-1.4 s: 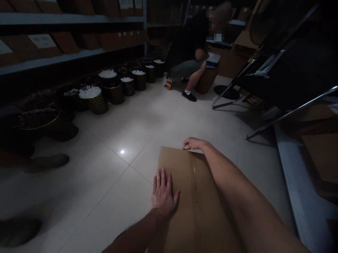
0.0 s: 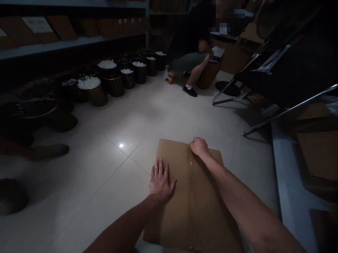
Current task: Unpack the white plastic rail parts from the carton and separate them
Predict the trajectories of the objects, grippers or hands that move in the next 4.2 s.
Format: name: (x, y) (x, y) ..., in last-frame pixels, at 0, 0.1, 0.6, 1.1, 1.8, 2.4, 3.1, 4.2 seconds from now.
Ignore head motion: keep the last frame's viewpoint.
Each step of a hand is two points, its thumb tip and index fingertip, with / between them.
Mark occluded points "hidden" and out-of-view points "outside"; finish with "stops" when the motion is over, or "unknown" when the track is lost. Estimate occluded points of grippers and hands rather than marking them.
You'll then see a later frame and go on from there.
small blade: (190, 144) (189, 144) (188, 146) (190, 159) (190, 146) (190, 147) (193, 167) (190, 191)
right hand: (192, 143)/(191, 144) (192, 144)/(191, 145) (190, 144)/(191, 146) (192, 159)/(193, 161) (190, 144)/(193, 147) (189, 147)/(191, 149) (195, 168)/(195, 169) (192, 191)/(192, 194)

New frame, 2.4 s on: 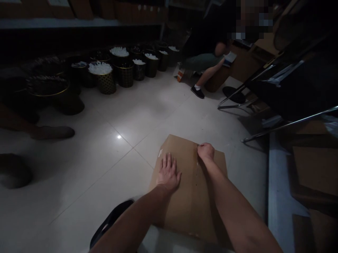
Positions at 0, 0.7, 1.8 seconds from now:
small blade: (198, 145) (201, 164) (196, 185)
right hand: (197, 145)/(199, 147) (203, 165)/(202, 166) (199, 185)/(197, 188)

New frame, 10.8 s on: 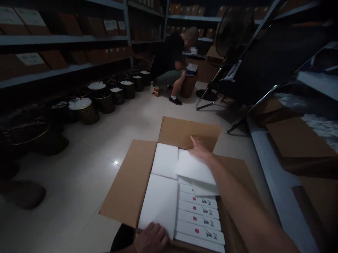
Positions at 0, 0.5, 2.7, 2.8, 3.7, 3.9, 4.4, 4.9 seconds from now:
white foam sheets: (195, 171) (201, 183) (250, 214) (250, 215) (250, 224) (250, 221) (255, 224) (255, 224)
long white rail boxes: (196, 228) (196, 228) (196, 228) (196, 228) (186, 231) (186, 231) outside hidden
left hand: (164, 243)/(163, 240) (164, 199)/(157, 175) (163, 235)/(172, 203) (164, 234)/(173, 201) (158, 235)/(168, 203) (158, 235)/(169, 203) outside/(114, 242) unknown
right hand: (192, 152)/(193, 138) (203, 173)/(206, 165) (267, 204)/(268, 198) unknown

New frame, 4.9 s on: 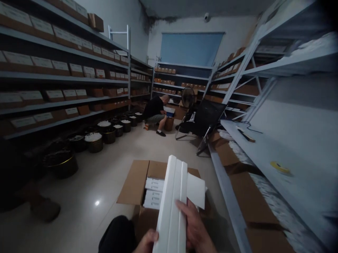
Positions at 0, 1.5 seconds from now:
long white rail boxes: (173, 204) outside
left hand: (159, 234)/(175, 231) outside
right hand: (180, 199)/(175, 194) outside

